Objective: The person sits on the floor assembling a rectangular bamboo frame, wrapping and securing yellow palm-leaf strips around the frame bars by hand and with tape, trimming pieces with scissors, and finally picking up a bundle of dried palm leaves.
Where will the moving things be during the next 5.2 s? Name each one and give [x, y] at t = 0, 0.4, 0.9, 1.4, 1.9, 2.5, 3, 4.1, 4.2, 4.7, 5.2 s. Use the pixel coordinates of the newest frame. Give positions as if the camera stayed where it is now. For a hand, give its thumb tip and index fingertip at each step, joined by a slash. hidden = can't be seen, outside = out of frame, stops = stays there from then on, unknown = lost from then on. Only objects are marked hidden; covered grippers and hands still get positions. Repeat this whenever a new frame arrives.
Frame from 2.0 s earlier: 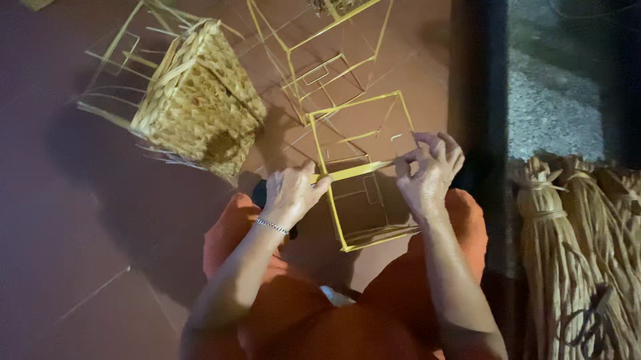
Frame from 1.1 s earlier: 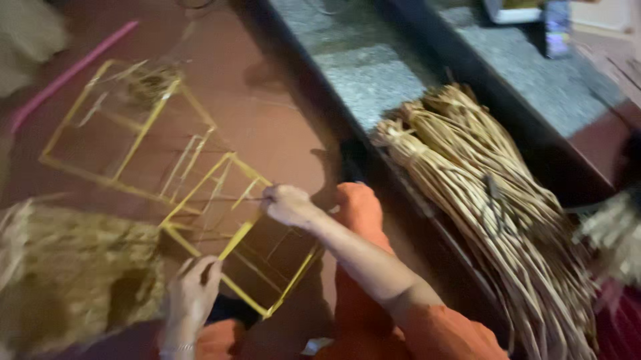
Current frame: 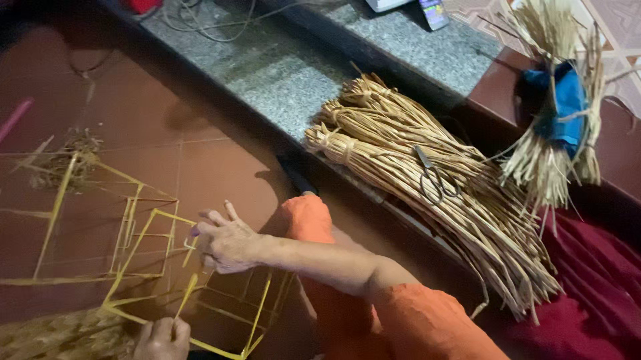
yellow box-shaped basket frame: [195, 285] [199, 272] [196, 258] [203, 252] [199, 268] [214, 256] [231, 221] [225, 220] stops
roll of yellowish tape: hidden hidden hidden hidden hidden [214, 306] [232, 258] [236, 257] [235, 256] [236, 251] [236, 269]
black metal scissors: [433, 178] [433, 178] [433, 178] [433, 178] [433, 178] [435, 165] [437, 160] [231, 275] [224, 279] [232, 261] [261, 259]
left hand: [176, 326]/[175, 323] [199, 299]/[194, 303] [201, 281]/[201, 283] [209, 277]/[209, 276] [197, 298]/[195, 293] [195, 295]/[191, 293] [217, 257]/[204, 247] [225, 244]/[220, 241] [225, 243]/[222, 240] [228, 241]/[227, 240] [230, 259]/[232, 260]
right hand: [209, 262]/[204, 254] [219, 246]/[213, 241] [227, 233]/[225, 227] [229, 229]/[209, 218] [274, 196]/[272, 192] [427, 173]/[439, 163] [434, 163]/[450, 166] [231, 247]/[269, 253] [223, 249]/[267, 255] [226, 239]/[259, 243] [275, 237]/[274, 241]

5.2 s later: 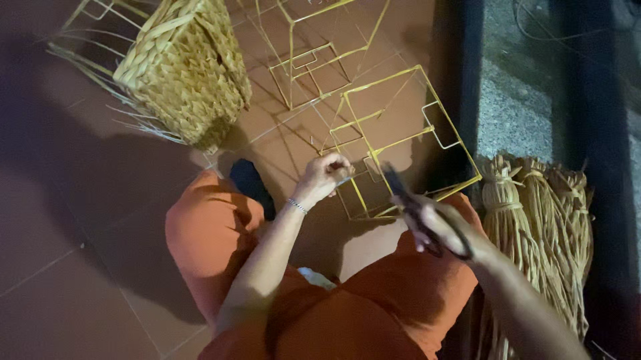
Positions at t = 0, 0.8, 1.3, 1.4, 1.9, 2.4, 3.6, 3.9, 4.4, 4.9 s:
roll of yellowish tape: [343, 179] [356, 199] [358, 204] [354, 207] [353, 249] [366, 257] [368, 281] [383, 289] [544, 313] outside
black metal scissors: [421, 212] [550, 323] [530, 327] stops
left hand: [349, 169]/[347, 171] [349, 168]/[347, 168] [347, 175]/[346, 175] [348, 179]/[347, 180] [344, 227]/[353, 230] [357, 262]/[367, 234] [330, 257]/[338, 256] [345, 258]/[351, 262] [336, 263]/[340, 261] [352, 274]/[358, 271]
right hand: [430, 208]/[402, 203] [520, 308]/[550, 316] [520, 277]/[528, 276] [508, 259]/[514, 257] [383, 260]/[374, 236] [366, 264]/[372, 254] [361, 278]/[367, 268] [380, 287]/[381, 276] [537, 290]/[530, 296] [524, 260]/[517, 261]

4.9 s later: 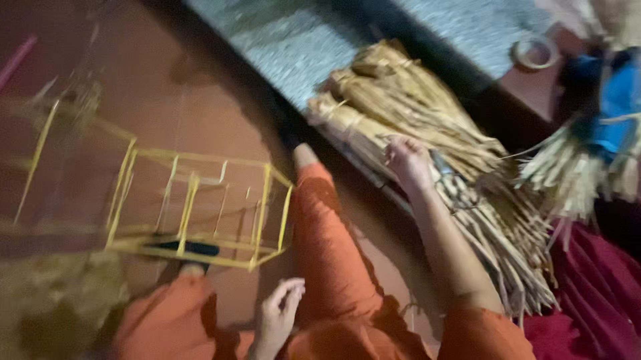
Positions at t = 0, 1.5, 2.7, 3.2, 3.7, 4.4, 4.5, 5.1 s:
yellow box-shaped basket frame: [198, 208] [198, 204] [198, 199] [195, 197] [198, 193] [191, 185] [191, 179] [197, 154]
left hand: [297, 289]/[301, 280] [228, 241]/[225, 244] [211, 173]/[205, 179] [198, 166]/[212, 162] [218, 172]/[219, 194] [166, 229]/[177, 231] [159, 222]/[175, 220] [184, 216]/[199, 213]
right hand: [392, 137]/[390, 142] [290, 183]/[282, 177] [243, 227]/[252, 225] [239, 225]/[243, 222] [241, 221]/[247, 218] [246, 204]/[253, 200] [243, 191]/[251, 186] [240, 129]/[245, 124]

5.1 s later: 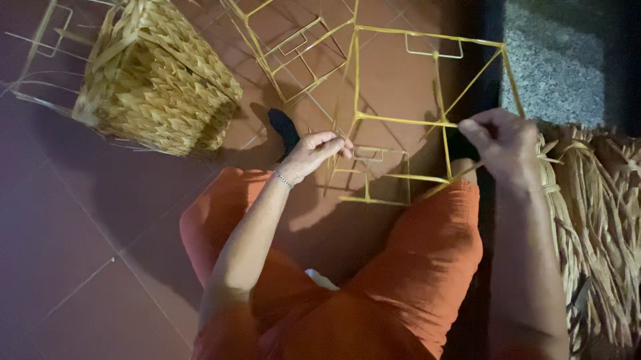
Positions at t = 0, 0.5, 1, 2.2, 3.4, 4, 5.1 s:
yellow box-shaped basket frame: [421, 115] [410, 148] [383, 139] [334, 162] [337, 154] [368, 143] [351, 167]
left hand: [341, 142]/[348, 147] [345, 149]/[352, 165] [276, 127]/[289, 137] [415, 219]/[427, 205] [426, 208]/[430, 199] [293, 205]/[281, 192] [277, 176]/[257, 165]
right hand: [466, 124]/[471, 122] [517, 110]/[531, 109] [451, 182]/[450, 164] [436, 210]/[435, 189] [432, 218]/[423, 220] [433, 242]/[420, 227] [431, 267]/[413, 264]

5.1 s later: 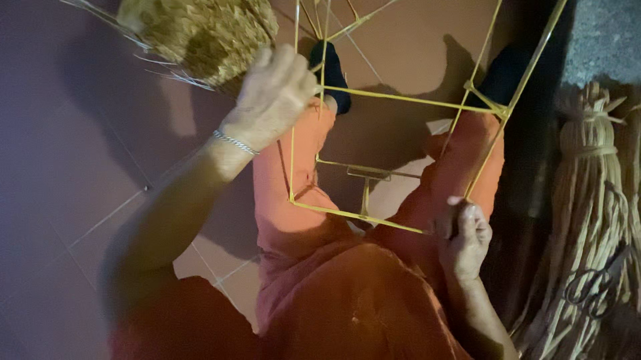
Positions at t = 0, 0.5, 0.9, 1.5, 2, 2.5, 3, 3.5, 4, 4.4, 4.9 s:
yellow box-shaped basket frame: [401, 95] [412, 83] [448, 79] [414, 132] [393, 125] [387, 122] [403, 138] [415, 139] [410, 131] [413, 131] [419, 124]
left hand: [321, 99]/[303, 84] [319, 50]/[319, 44] [355, 38]/[354, 9] [408, 150]/[415, 135] [410, 133]/[406, 125] [410, 127]/[405, 124] [421, 168]/[421, 169] [437, 172]/[434, 160] [448, 160]/[445, 155] [445, 155]/[438, 155] [419, 153]/[414, 150]
right hand: [469, 211]/[451, 207] [488, 190]/[484, 171] [544, 167]/[523, 150] [504, 135]/[489, 155] [489, 149]/[474, 143] [480, 167]/[458, 157] [495, 190]/[500, 191] [456, 170]/[466, 156] [461, 148]/[465, 140] [471, 150]/[472, 141] [482, 138]/[499, 139]

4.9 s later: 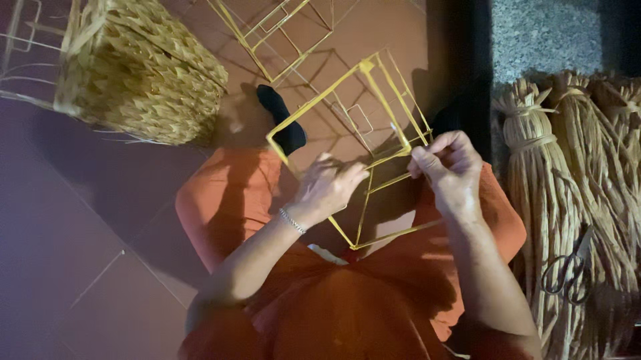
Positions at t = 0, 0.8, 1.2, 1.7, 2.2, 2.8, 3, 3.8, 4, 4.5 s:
yellow box-shaped basket frame: [361, 148] [349, 115] [338, 117] [334, 128] [315, 132] [361, 114] [338, 100] [357, 130] [364, 133] [350, 135]
left hand: [367, 174]/[362, 172] [334, 147]/[320, 121] [376, 190]/[381, 197] [339, 210]/[330, 184] [329, 187]/[315, 171] [250, 167]/[250, 155] [218, 171]/[220, 158] [239, 167]/[214, 150] [319, 145]/[315, 126] [362, 59]/[347, 69]
right hand: [419, 151]/[434, 150] [425, 157]/[415, 155] [398, 158]/[392, 153] [354, 191]/[357, 178] [403, 159]/[402, 156] [465, 148]/[475, 136] [470, 157]/[483, 135] [471, 201]/[486, 183] [474, 203]/[492, 186] [354, 210]/[364, 210]

